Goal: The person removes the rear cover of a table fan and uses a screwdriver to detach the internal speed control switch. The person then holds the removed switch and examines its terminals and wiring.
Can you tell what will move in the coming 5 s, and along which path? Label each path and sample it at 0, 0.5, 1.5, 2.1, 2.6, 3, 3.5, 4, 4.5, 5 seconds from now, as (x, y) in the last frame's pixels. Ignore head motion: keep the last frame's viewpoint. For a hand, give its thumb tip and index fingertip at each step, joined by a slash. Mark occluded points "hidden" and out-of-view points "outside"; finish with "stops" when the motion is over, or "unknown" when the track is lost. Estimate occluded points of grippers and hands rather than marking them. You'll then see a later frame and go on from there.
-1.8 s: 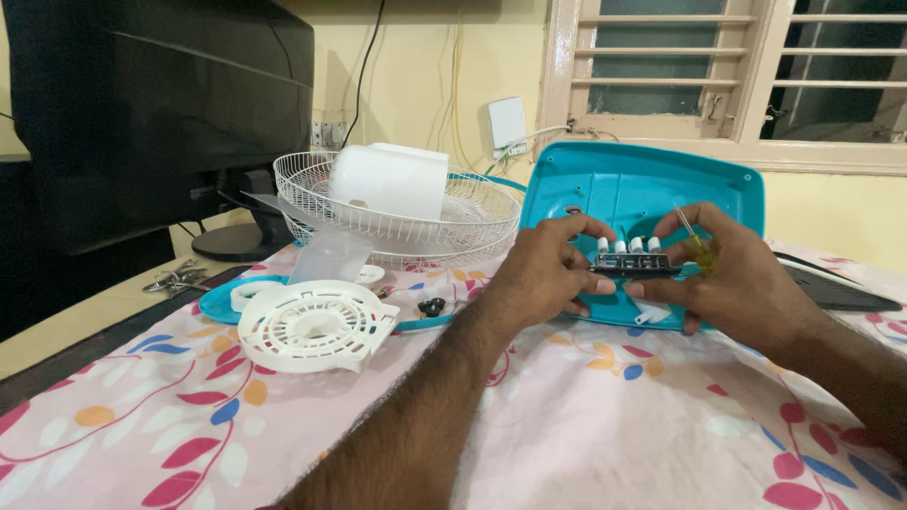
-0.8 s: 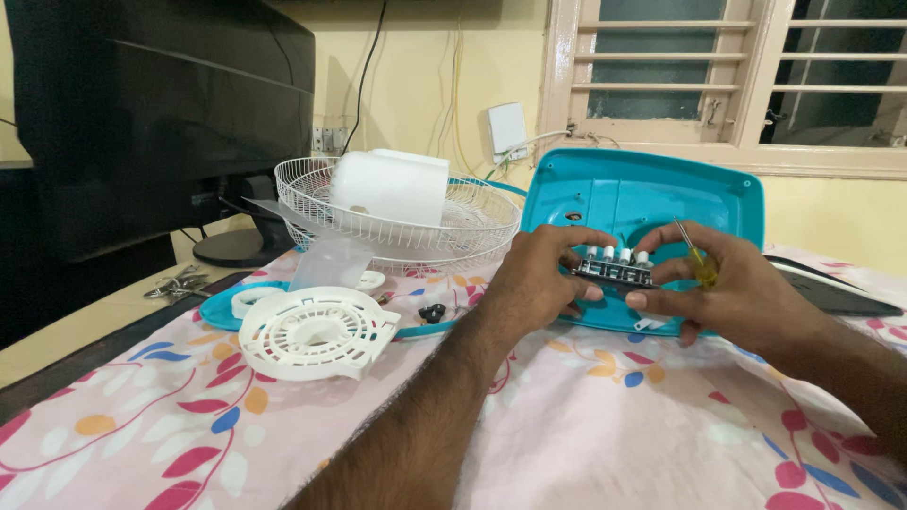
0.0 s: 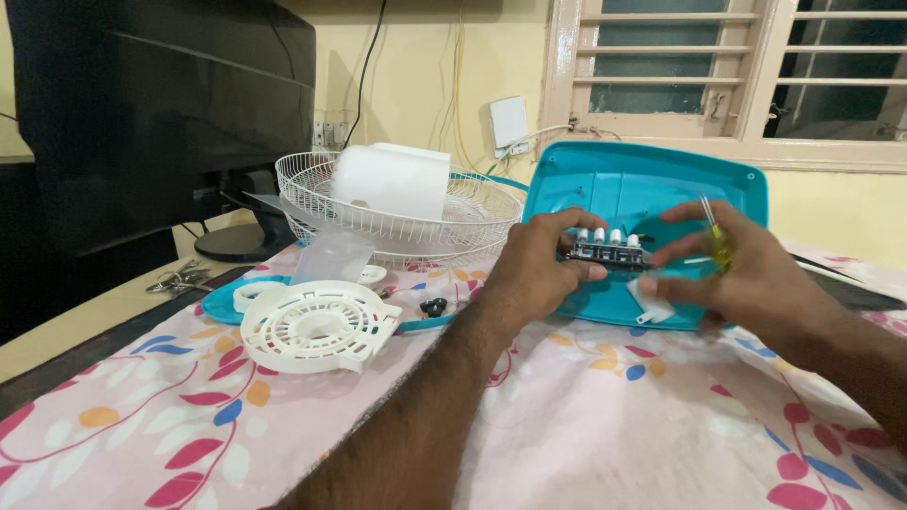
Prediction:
black speed switch with white buttons: (607, 251) (607, 259) (609, 261) (627, 262) (622, 264) (621, 263) (609, 244) (618, 244) (622, 253) (614, 254)
yellow-handled screwdriver: (719, 239) (694, 239) (694, 246) (689, 243) (686, 247) (682, 250) (705, 237) (712, 234) (721, 236) (709, 243)
left hand: (604, 279)/(604, 230) (601, 279)/(608, 235) (604, 282)/(613, 240) (612, 294)/(612, 239) (607, 292)/(617, 248) (605, 288)/(617, 237) (602, 270)/(610, 225) (610, 278)/(593, 230) (597, 292)/(592, 241) (572, 267)/(592, 234)
right hand: (655, 287)/(674, 234) (659, 257)/(655, 263) (633, 295)/(636, 245) (629, 298)/(636, 256) (625, 307)/(646, 268) (625, 310)/(645, 265) (635, 285)/(649, 244) (652, 278)/(666, 265) (659, 276)/(670, 269) (649, 287)/(667, 283)

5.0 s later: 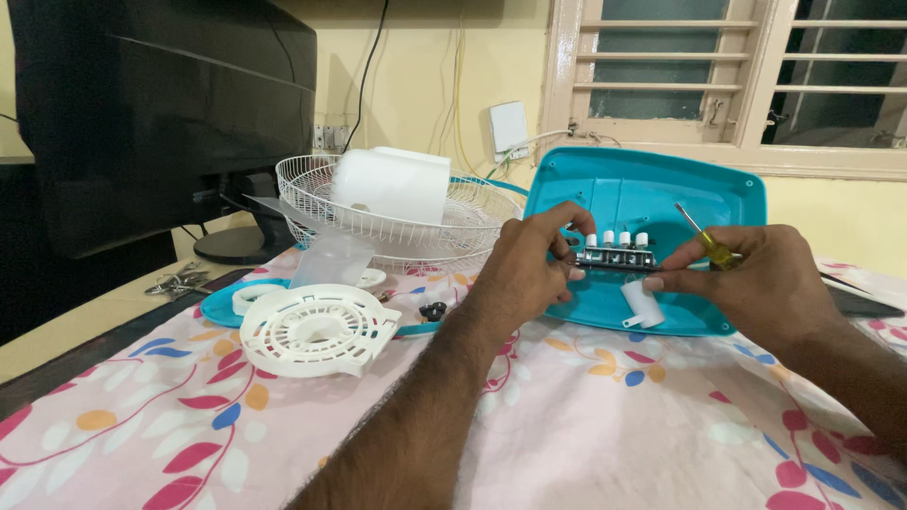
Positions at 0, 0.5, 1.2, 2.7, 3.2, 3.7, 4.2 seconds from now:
yellow-handled screwdriver: (710, 245) (708, 248) (700, 250) (706, 251) (676, 265) (669, 262) (690, 248)
left hand: (573, 268)/(593, 235) (571, 273)/(587, 231) (582, 289)/(605, 239) (579, 275)/(591, 240) (572, 273)/(571, 232) (573, 273)/(568, 244) (569, 270)/(583, 228)
right hand: (650, 289)/(669, 285) (662, 280)/(674, 274) (661, 284)/(673, 273) (651, 286)/(661, 233) (648, 291)/(632, 235) (642, 294)/(627, 237) (651, 284)/(667, 214)

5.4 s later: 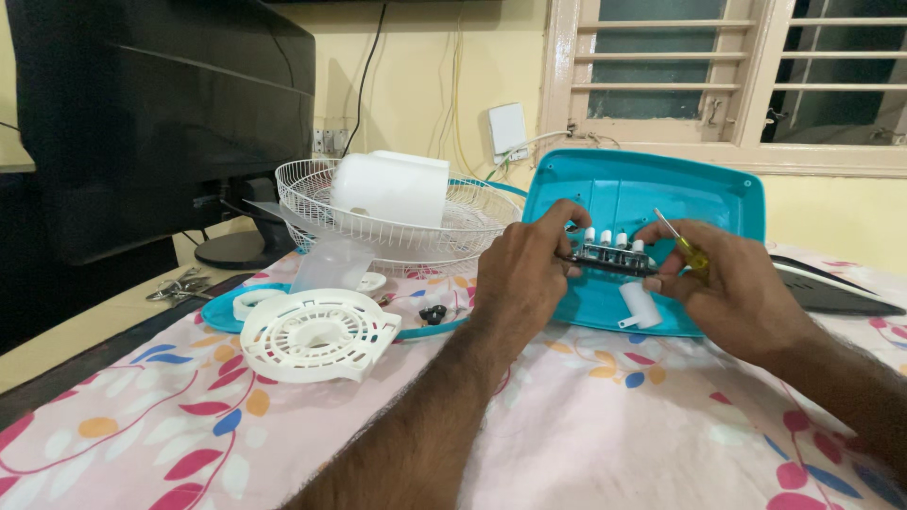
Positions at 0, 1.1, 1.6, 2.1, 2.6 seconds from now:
black speed switch with white buttons: (612, 254) (608, 248) (608, 246) (604, 240) (597, 265)
yellow-handled screwdriver: (686, 248) (702, 245) (722, 239) (719, 243) (700, 248)
left hand: (573, 268)/(583, 230) (572, 261)/(581, 222) (582, 272)/(575, 239) (619, 271)/(600, 220) (614, 266)/(594, 249)
right hand: (644, 286)/(642, 243) (652, 282)/(667, 240) (659, 264)/(672, 254) (656, 249)/(702, 183) (648, 279)/(659, 246)

